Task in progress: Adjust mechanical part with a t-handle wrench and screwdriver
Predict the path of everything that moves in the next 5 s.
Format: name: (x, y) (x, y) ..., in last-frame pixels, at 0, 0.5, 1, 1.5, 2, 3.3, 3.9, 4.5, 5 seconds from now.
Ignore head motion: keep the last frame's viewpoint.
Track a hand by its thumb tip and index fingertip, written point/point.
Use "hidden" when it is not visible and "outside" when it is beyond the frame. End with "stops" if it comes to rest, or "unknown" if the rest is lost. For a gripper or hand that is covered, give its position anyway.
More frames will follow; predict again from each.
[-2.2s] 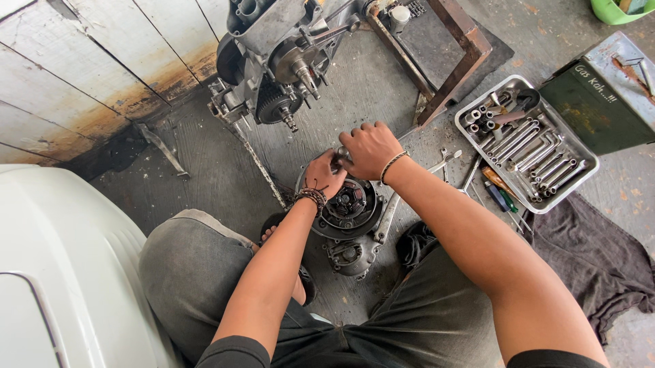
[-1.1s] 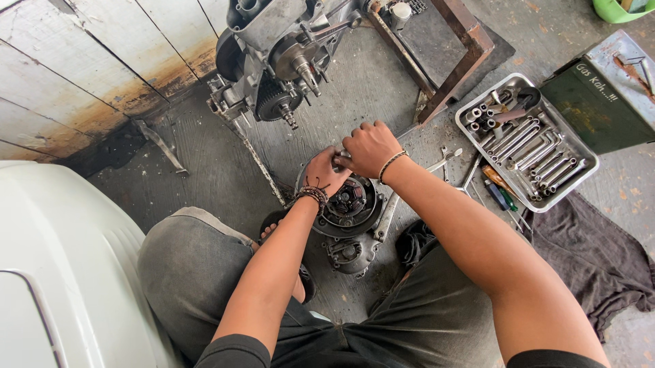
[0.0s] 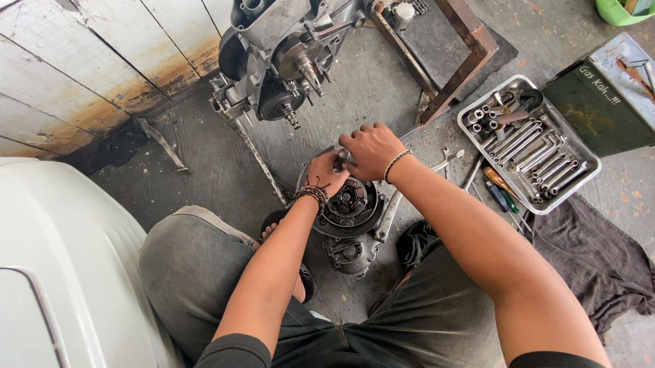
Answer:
dark metal screwdriver: (343, 156) (343, 158) (341, 159) (341, 160) (341, 159) (341, 160) (366, 160) (373, 180) (369, 185)
left hand: (345, 163)/(343, 170) (346, 163)/(343, 172) (346, 164)/(341, 173) (345, 160)/(337, 173) (346, 162)/(337, 174) (346, 163)/(336, 174) (373, 173)/(362, 173) (376, 187)/(364, 190) (371, 192)/(362, 195)
right hand: (346, 166)/(349, 147) (347, 165)/(349, 150) (344, 166)/(348, 150) (340, 164)/(348, 151) (341, 162)/(351, 151) (339, 161)/(352, 152) (361, 163)/(374, 151) (375, 186)/(382, 174) (375, 193)/(375, 178)

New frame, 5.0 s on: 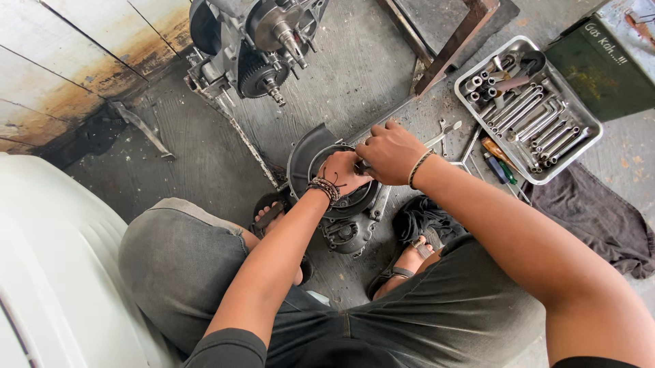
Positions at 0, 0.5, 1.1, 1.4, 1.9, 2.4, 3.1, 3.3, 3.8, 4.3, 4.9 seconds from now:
dark metal screwdriver: (362, 165) (359, 167) (360, 166) (360, 167) (368, 159) (426, 121) (423, 115) (424, 115) (420, 116) (422, 115) (387, 120)
left hand: (365, 171)/(355, 175) (361, 173)/(350, 176) (360, 173)/(350, 177) (363, 171)/(352, 177) (371, 163)/(361, 171) (381, 157)/(372, 152) (380, 163)/(376, 165) (378, 169)/(374, 166) (376, 162)/(372, 168) (382, 147)/(382, 150) (315, 173)/(319, 175)
right hand: (369, 173)/(368, 157) (363, 177)/(368, 159) (359, 172)/(372, 161) (359, 171)/(373, 161) (364, 163)/(381, 149) (428, 126)/(437, 115) (424, 122)/(430, 110) (426, 120)/(431, 109) (420, 122)/(426, 111) (422, 121)/(431, 109) (388, 122)/(397, 108)

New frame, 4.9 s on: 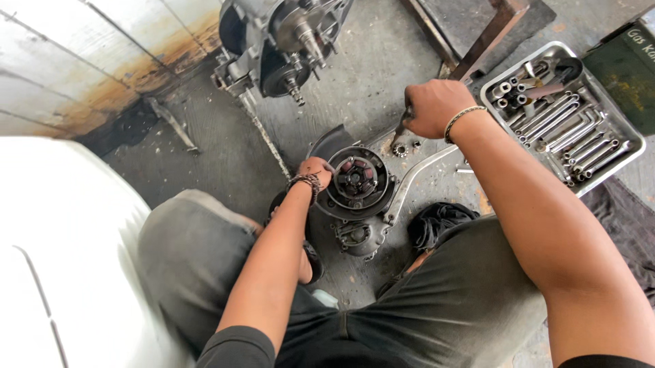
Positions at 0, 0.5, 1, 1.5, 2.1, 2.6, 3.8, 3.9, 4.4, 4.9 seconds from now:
dark metal screwdriver: (404, 120) (419, 124) (422, 122) (420, 124) (419, 126) (421, 125) (418, 128) (418, 128) (388, 141) (349, 166)
left hand: (330, 171)/(334, 173) (332, 180)/(334, 180) (333, 187)/(334, 181) (336, 189)/(334, 181) (339, 188)/(334, 180) (336, 186)/(333, 179) (342, 192)/(339, 190) (341, 193)/(338, 190) (342, 192)/(338, 190) (324, 179)/(323, 174)
right hand: (405, 121)/(415, 108) (423, 126)/(429, 114) (422, 126)/(433, 109) (420, 129)/(431, 110) (422, 128)/(428, 115) (423, 128)/(430, 116) (421, 131)/(427, 118) (420, 131)/(427, 118) (391, 147)/(396, 131) (356, 173)/(354, 156)

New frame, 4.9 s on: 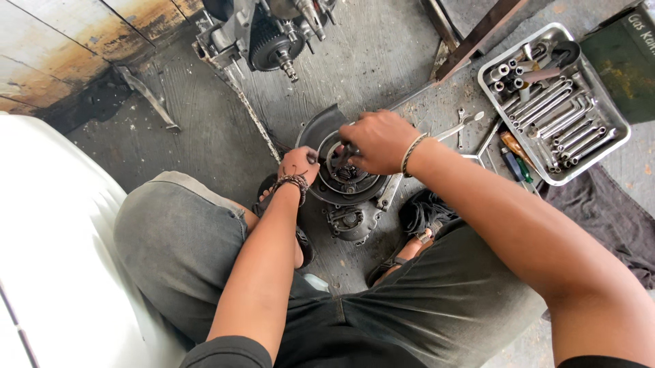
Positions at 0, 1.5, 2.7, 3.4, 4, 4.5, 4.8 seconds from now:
dark metal screwdriver: (346, 153) (332, 159) stops
left hand: (316, 164)/(315, 159) (328, 171)/(330, 163) (334, 170)/(342, 162) (341, 158)/(341, 158) (342, 158)/(344, 160) (336, 166)/(332, 170) (338, 171)/(336, 171)
right hand: (353, 160)/(351, 142) (346, 166)/(339, 151) (341, 163)/(347, 149) (338, 168)/(337, 152) (334, 170)/(337, 149) (337, 161)/(343, 141) (340, 163)/(338, 147)

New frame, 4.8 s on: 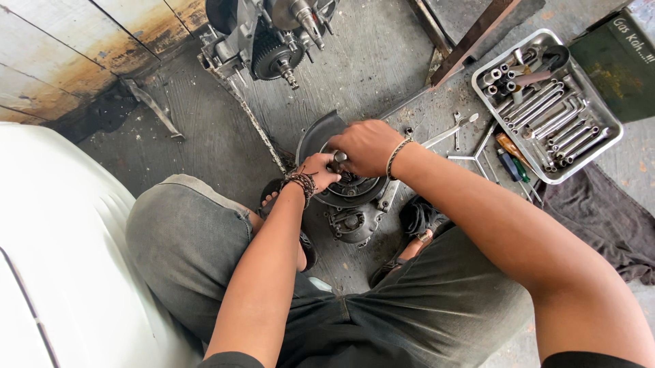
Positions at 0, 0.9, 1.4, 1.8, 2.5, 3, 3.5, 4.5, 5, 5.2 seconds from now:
right hand: (342, 166)/(340, 150) (343, 170)/(340, 160) (346, 173)/(342, 162) (348, 174)/(355, 156) (336, 167)/(337, 153) (334, 166)/(336, 154) (333, 165)/(350, 153) (334, 162)/(350, 157) (338, 164)/(343, 149) (335, 161)/(349, 149)

